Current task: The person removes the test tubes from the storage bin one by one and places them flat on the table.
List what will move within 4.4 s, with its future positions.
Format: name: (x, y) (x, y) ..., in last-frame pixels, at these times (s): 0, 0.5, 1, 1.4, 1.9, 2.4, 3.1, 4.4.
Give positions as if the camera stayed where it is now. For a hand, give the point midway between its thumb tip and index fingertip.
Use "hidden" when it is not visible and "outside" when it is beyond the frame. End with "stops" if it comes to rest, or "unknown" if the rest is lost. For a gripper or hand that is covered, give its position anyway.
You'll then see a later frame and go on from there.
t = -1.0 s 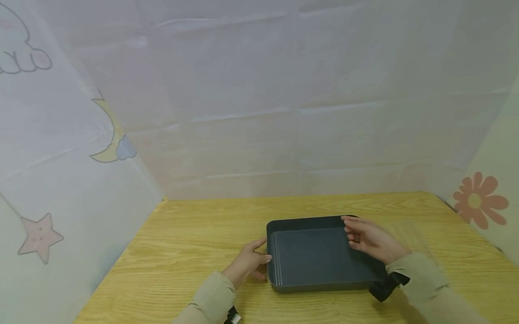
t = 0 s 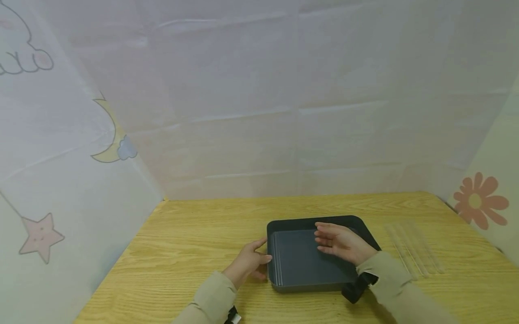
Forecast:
clear test tube: (277, 259) (277, 259) (277, 259) (277, 259) (277, 259) (275, 258) (274, 256) (304, 247)
right hand: (322, 225) (311, 230) (295, 236) (293, 237) (284, 244) (278, 247) (275, 247) (302, 234)

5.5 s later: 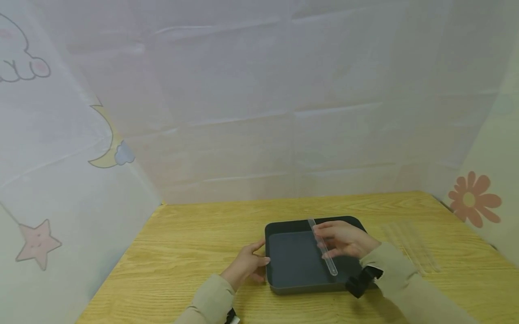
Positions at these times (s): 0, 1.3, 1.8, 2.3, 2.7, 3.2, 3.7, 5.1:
clear test tube: (323, 248) (343, 248) (350, 248) (362, 251) (372, 253) (384, 254) (396, 252) (419, 252)
right hand: (320, 232) (339, 232) (346, 232) (359, 234) (366, 236) (382, 236) (395, 234) (411, 233)

